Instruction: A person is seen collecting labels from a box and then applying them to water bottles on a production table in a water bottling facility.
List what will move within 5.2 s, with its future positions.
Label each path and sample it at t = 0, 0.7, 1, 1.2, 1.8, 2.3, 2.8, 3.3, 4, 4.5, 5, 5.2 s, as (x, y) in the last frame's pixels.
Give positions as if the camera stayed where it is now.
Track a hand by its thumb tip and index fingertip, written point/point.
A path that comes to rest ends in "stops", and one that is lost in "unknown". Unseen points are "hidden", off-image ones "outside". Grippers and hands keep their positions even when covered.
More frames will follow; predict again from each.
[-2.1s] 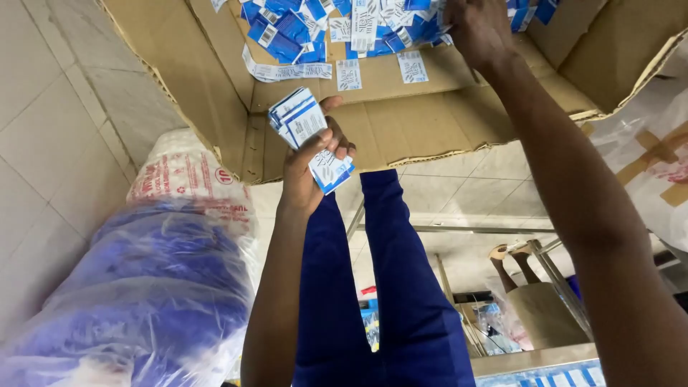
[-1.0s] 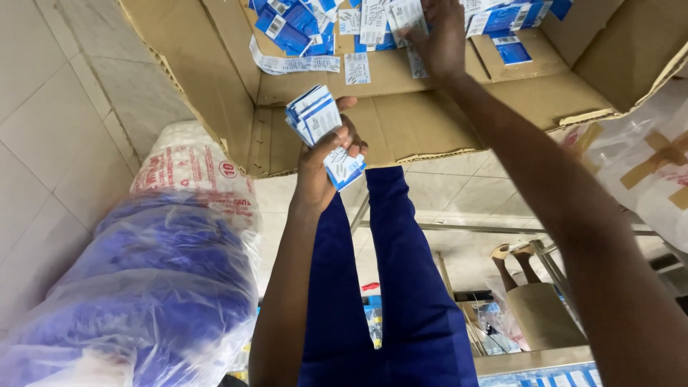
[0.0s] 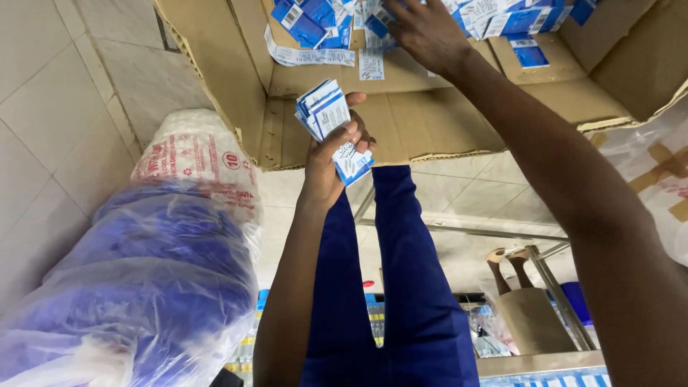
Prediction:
stack of blue and white labels: (334, 129) (333, 130) (332, 128) (331, 129) (334, 124) (371, 113) (347, 120) (382, 131) (361, 138) (344, 174) (340, 175) (337, 175)
small bunch of white labels: hidden (407, 17) (388, 23) (375, 27) (419, 20) (388, 132) hidden hidden hidden hidden hidden hidden
left hand: (355, 127)/(363, 97) (354, 128)/(361, 98) (354, 128)/(361, 98) (353, 127)/(360, 97) (357, 122)/(363, 95) (404, 120)/(395, 91) (365, 111)/(379, 95) (392, 133)/(412, 123) (382, 133)/(395, 128) (364, 169)/(373, 164) (361, 170)/(369, 163) (359, 170)/(366, 162)
right hand: (398, 33)/(392, 23) (423, 28)/(430, 14) unknown

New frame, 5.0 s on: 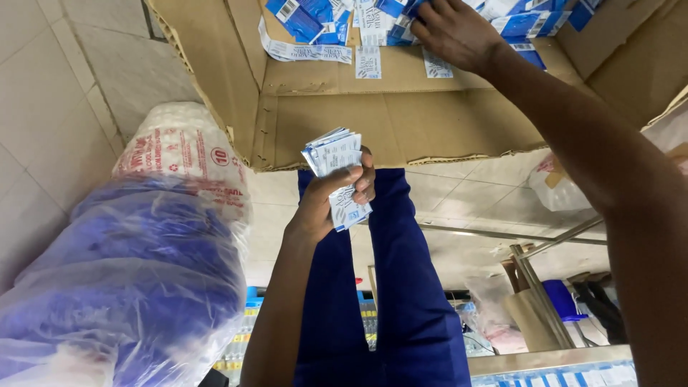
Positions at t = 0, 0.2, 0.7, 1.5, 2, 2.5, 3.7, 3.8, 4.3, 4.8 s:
stack of blue and white labels: (339, 176) (336, 176) (340, 173) (350, 177) (353, 177) (356, 161) (379, 138) (377, 139) (360, 110) (370, 127)
small bunch of Aqua Wells labels: hidden hidden (456, 23) (468, 28) (474, 31) (493, 48) (401, 110) (396, 107) (412, 122) (396, 152)
left hand: (361, 172)/(369, 164) (359, 172)/(366, 164) (365, 171)/(370, 160) (374, 178)/(376, 164) (380, 176)/(383, 165) (385, 162)/(382, 144) (412, 162)/(417, 118) (410, 164)/(416, 117) (402, 164)/(399, 104) (388, 123)/(399, 100)
right hand: (431, 33)/(416, 21) (440, 40)/(430, 10) (449, 33)/(461, 7) unknown

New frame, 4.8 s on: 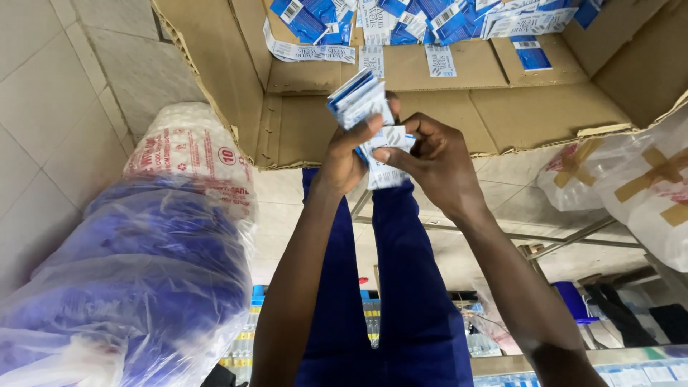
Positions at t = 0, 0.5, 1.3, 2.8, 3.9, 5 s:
stack of blue and white labels: (365, 124) (359, 118) (345, 141) (316, 132) (321, 130) (340, 120)
small bunch of Aqua Wells labels: (390, 148) (407, 144) hidden hidden hidden hidden
left hand: (382, 120)/(394, 96) (375, 115)/(383, 109) (366, 154)/(381, 139) (336, 126)/(345, 113) (343, 126)/(350, 112) (353, 109)/(360, 99)
right hand: (379, 155)/(393, 142) (391, 157)/(410, 143) (431, 29)/(457, 38) (452, 27)/outside (426, 46)/(422, 31) (396, 145)/(402, 96)

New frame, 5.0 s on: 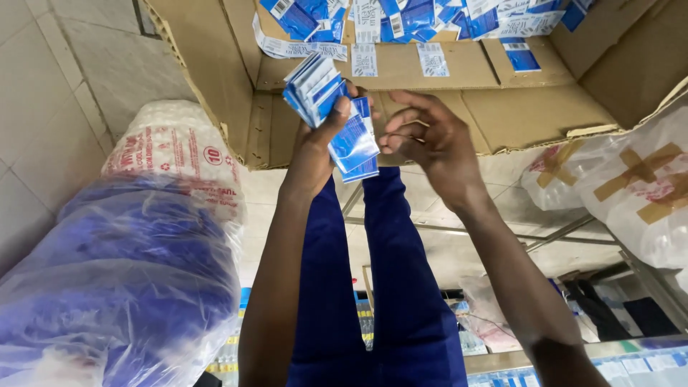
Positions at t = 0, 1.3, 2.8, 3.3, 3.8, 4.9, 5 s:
stack of blue and white labels: (333, 116) (308, 134) (310, 131) (316, 130) (318, 109) (312, 84) (307, 82)
small bunch of blue labels: hidden hidden hidden hidden (448, 44) (398, 154) (402, 151)
left hand: (347, 104)/(354, 94) (335, 147)/(338, 109) (343, 147)/(343, 108) (348, 144)/(348, 106) (353, 113)/(344, 82) (330, 77)/(337, 56) (325, 76)/(334, 53)
right hand: (390, 142)/(397, 91) (513, 19)/outside unknown

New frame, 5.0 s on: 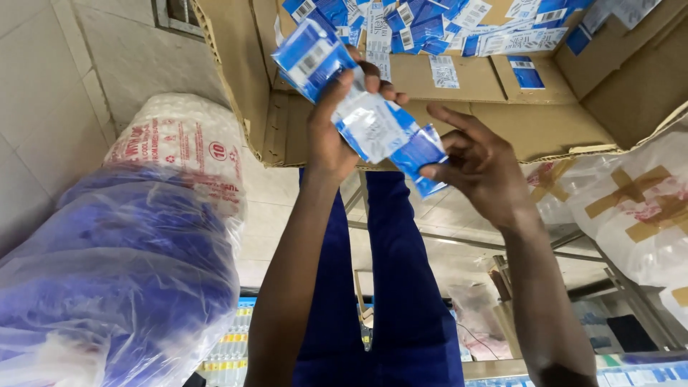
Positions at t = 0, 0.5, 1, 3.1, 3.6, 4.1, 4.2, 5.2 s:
stack of blue and white labels: (333, 86) (364, 98) (355, 101) (303, 129) (312, 131) (329, 118) (344, 115) outside
small bunch of blue labels: (417, 158) (404, 137) (430, 153) hidden hidden hidden hidden hidden
small bunch of blue labels: hidden hidden hidden (401, 29) (421, 29) (424, 52) (419, 95) hidden
left hand: (352, 81)/(361, 60) (362, 137)/(390, 79) (384, 121)/(393, 89) (327, 143)/(337, 116) (338, 142)/(345, 116) (363, 126)/(355, 92) (382, 132)/(370, 111) outside
right hand: (424, 175)/(431, 111) (409, 161)/(434, 95) (427, 162)/(451, 112) (415, 45)/(401, 6) (440, 44)/(429, 27) (430, 62)/(438, 56) (426, 110)/(427, 99) outside

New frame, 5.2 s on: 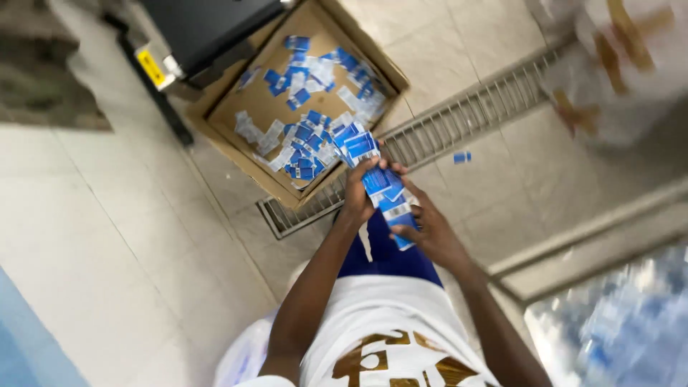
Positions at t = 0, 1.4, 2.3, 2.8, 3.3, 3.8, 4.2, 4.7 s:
stack of blue and white labels: (376, 181) outside (421, 333) (394, 238) (378, 230) (323, 234) (311, 229) (337, 225)
left hand: (375, 150)/(382, 161) outside (444, 329)/(450, 332) (412, 233)/(425, 239) (405, 230)/(412, 226) (347, 229)/(350, 220) (314, 221)/(324, 211) (339, 218)/(347, 208)
right hand: (393, 229)/(408, 178) outside (430, 306)/(401, 271) (384, 201)/(360, 205) (355, 198)/(339, 208) (298, 197)/(299, 207) (326, 152)/(324, 142) (316, 144)/(303, 142)

